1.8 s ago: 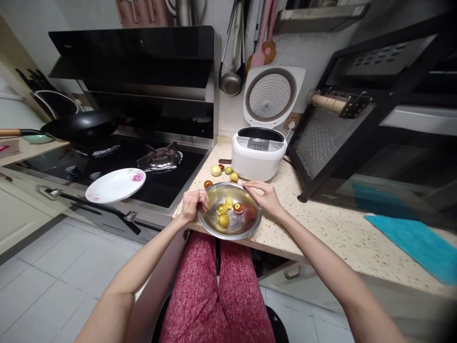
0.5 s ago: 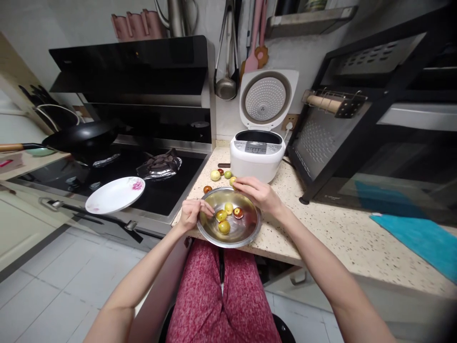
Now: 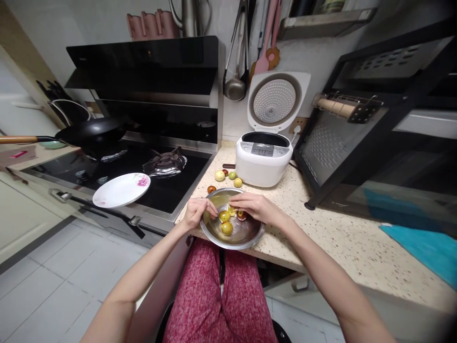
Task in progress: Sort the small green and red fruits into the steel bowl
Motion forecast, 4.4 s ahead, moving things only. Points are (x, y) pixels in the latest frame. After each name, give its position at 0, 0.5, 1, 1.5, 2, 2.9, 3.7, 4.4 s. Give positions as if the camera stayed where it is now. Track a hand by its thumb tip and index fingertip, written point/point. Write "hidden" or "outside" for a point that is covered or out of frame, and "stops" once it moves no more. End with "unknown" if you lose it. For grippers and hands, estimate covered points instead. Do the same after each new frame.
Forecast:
yellow-green fruit with red patch: (238, 182) (238, 182) (238, 182) (238, 182) (235, 190) (229, 204) stops
yellow-green round fruit: (232, 210) (232, 209) (239, 226) stops
left hand: (207, 202)/(217, 219) (207, 202)/(217, 219) (213, 204)/(221, 219) (217, 210)/(220, 224) (216, 209)/(219, 225) (217, 212)/(224, 221) (213, 196)/(220, 192) (226, 176)/(226, 167)
right hand: (240, 207)/(227, 207) (236, 211)/(231, 209) (249, 188)/(240, 184) (240, 187)/(230, 179) (235, 189)/(231, 185) (232, 205)/(223, 204) (231, 206)/(224, 207) (233, 206)/(229, 207)

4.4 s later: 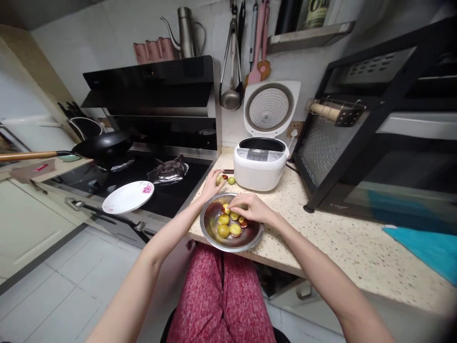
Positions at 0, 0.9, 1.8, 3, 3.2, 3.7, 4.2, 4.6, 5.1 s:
orange-red round fruit: hidden hidden hidden (217, 200) (217, 202) (218, 218) stops
large pale yellow-green fruit: (220, 179) (228, 186) hidden hidden hidden (242, 185) (230, 205) (233, 204) (232, 202)
left hand: (225, 181)/(225, 172) (224, 185)/(224, 174) (223, 192)/(231, 183) (216, 203)/(221, 195) (216, 206)/(222, 199) (216, 206)/(222, 203) (215, 205)/(221, 202) (213, 199)/(218, 198) (213, 191)/(219, 183)
right hand: (229, 210)/(226, 211) (229, 210)/(226, 211) (243, 193)/(232, 186) (242, 195)/(233, 190) (242, 192)/(233, 187) (243, 190)/(236, 181) (234, 209)/(221, 201) (231, 210)/(222, 199) (235, 200)/(225, 196)

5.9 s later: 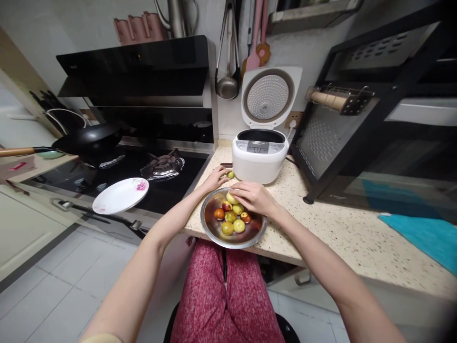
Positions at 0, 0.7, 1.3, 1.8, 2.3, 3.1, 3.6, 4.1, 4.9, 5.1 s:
small dark red fruit: hidden hidden hidden hidden (217, 191) (218, 208) stops
small green fruit: (231, 174) (228, 173) (222, 185) (228, 194) (230, 203) (236, 225) (238, 234) stops
left hand: (230, 179)/(232, 171) (227, 176)/(233, 172) (219, 189)/(224, 184) (218, 198)/(230, 195) (223, 200)/(223, 190) (223, 204)/(225, 199) (215, 192)/(221, 193) (215, 193)/(221, 194) (219, 191)/(226, 184) (219, 193)/(228, 185)
right hand: (234, 197)/(228, 194) (236, 194)/(229, 194) (234, 194)/(227, 187) (229, 202)/(226, 188) (231, 209)/(225, 201) (238, 230)/(228, 226) (234, 212)/(227, 211) (243, 185)/(239, 187) (256, 202)/(258, 198) (252, 216)/(253, 221)

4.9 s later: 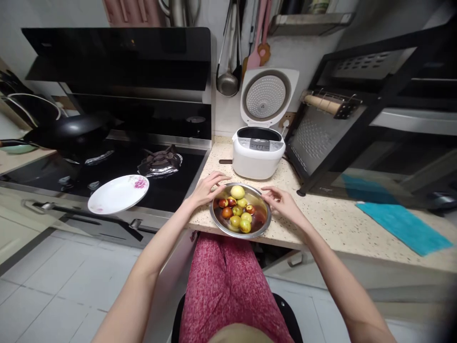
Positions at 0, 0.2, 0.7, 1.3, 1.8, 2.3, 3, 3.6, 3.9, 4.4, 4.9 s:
steel bowl: (241, 211) (239, 210) (238, 199) (233, 185) (233, 181) (235, 180) (238, 179) (247, 181) (257, 189) (293, 210) (285, 219)
large pale yellow-green fruit: (238, 191) (237, 192) (232, 185) hidden hidden hidden (214, 180) stops
yellow-green fruit with red patch: (232, 201) (231, 201) hidden hidden hidden hidden hidden hidden hidden (243, 184) (243, 184)
yellow-green round fruit: (246, 218) (246, 218) (247, 204) hidden hidden hidden hidden hidden hidden hidden hidden
olive-green round fruit: (235, 222) (234, 222) (238, 211) (230, 200) (233, 197) (235, 196) (239, 194) (242, 201) stops
small yellow-green fruit: (237, 211) (236, 210) (238, 201) hidden hidden hidden hidden hidden hidden hidden hidden
small pale green fruit: (242, 202) (241, 202) (241, 192) hidden hidden hidden hidden hidden hidden hidden hidden
small red fruit with yellow spot: (250, 209) (249, 209) (249, 195) hidden hidden hidden hidden hidden hidden hidden hidden
left hand: (225, 187)/(231, 180) (226, 189)/(234, 181) (230, 195)/(237, 178) (232, 193)/(232, 170) (234, 191)/(231, 172) (234, 192)/(231, 173) (236, 199)/(242, 187) (237, 205)/(245, 194) (238, 204)/(243, 196) (236, 199)/(243, 190) (234, 206)/(242, 197)
right hand: (260, 196)/(260, 192) (257, 209)/(256, 213) (257, 189)/(258, 195) (247, 168)/(249, 175) (239, 161)/(241, 154) unknown

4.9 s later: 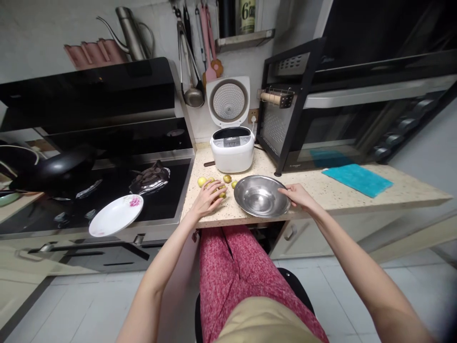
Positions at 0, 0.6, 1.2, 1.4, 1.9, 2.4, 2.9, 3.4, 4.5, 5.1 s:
steel bowl: (262, 197) (246, 205) (247, 203) (247, 203) (247, 203) (247, 203) (247, 203) (247, 203) (247, 196) (247, 196)
yellow-green round fruit: hidden hidden hidden hidden hidden hidden (220, 190) (238, 207) (253, 194) (252, 194)
olive-green round fruit: (234, 184) hidden hidden hidden (237, 189) (240, 197) (240, 198) (239, 197) (243, 192) (242, 192)
left hand: (223, 199)/(228, 190) (218, 197)/(226, 191) (219, 196)/(225, 190) (219, 196)/(225, 189) (219, 197)/(226, 188) (218, 193)/(222, 187) (218, 195)/(222, 185) (218, 197)/(226, 192) (217, 200)/(221, 191) (216, 201)/(216, 193)
right hand: (273, 189)/(286, 198) (255, 182)/(263, 194) (241, 189)/(235, 186) (238, 186)/(233, 184) (241, 192)/(232, 187) (243, 198)/(233, 199) (244, 198)/(233, 200) (242, 199)/(232, 199) (245, 192)/(241, 195) (244, 194)/(238, 194)

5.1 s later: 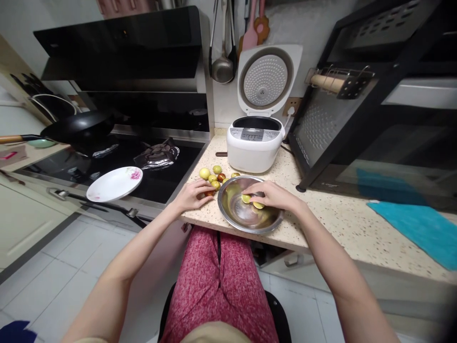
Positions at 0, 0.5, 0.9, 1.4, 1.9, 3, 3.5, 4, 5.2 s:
steel bowl: (250, 205) (250, 205) (250, 205) (250, 205) (250, 205) (250, 205) (249, 206) (234, 208) (234, 208)
orange-red round fruit: hidden (216, 189) (224, 195) (258, 218) (258, 218) (258, 218) (252, 213) (240, 216) (241, 216)
yellow-green fruit with red patch: (235, 174) (235, 174) (235, 174) (235, 174) (235, 174) (235, 174) (235, 174) (235, 174) (227, 198)
yellow-green round fruit: (258, 204) (259, 205) (258, 205) (258, 204) (258, 204) (258, 205) (256, 202) (242, 205) (242, 207)
olive-green round fruit: (246, 198) (245, 198) (246, 197) (247, 197) (248, 198) (246, 199) (245, 196) (232, 199) hidden
small yellow-green fruit: hidden hidden hidden hidden hidden (231, 203) (242, 205) (224, 206) (227, 210)
left hand: (214, 198)/(216, 190) (213, 196)/(217, 188) (219, 202)/(225, 193) (215, 192)/(225, 185) (216, 191)/(221, 185) (219, 209)/(229, 199) (221, 223)/(224, 207) (207, 223)/(211, 211) (207, 209)/(222, 201)
right hand: (248, 200)/(241, 198) (247, 200)/(240, 198) (246, 199)/(239, 197) (246, 200)/(239, 198) (247, 200)/(239, 197) (247, 200)/(238, 198) (247, 192)/(240, 191) (247, 176)/(239, 169) (232, 202)/(220, 196)

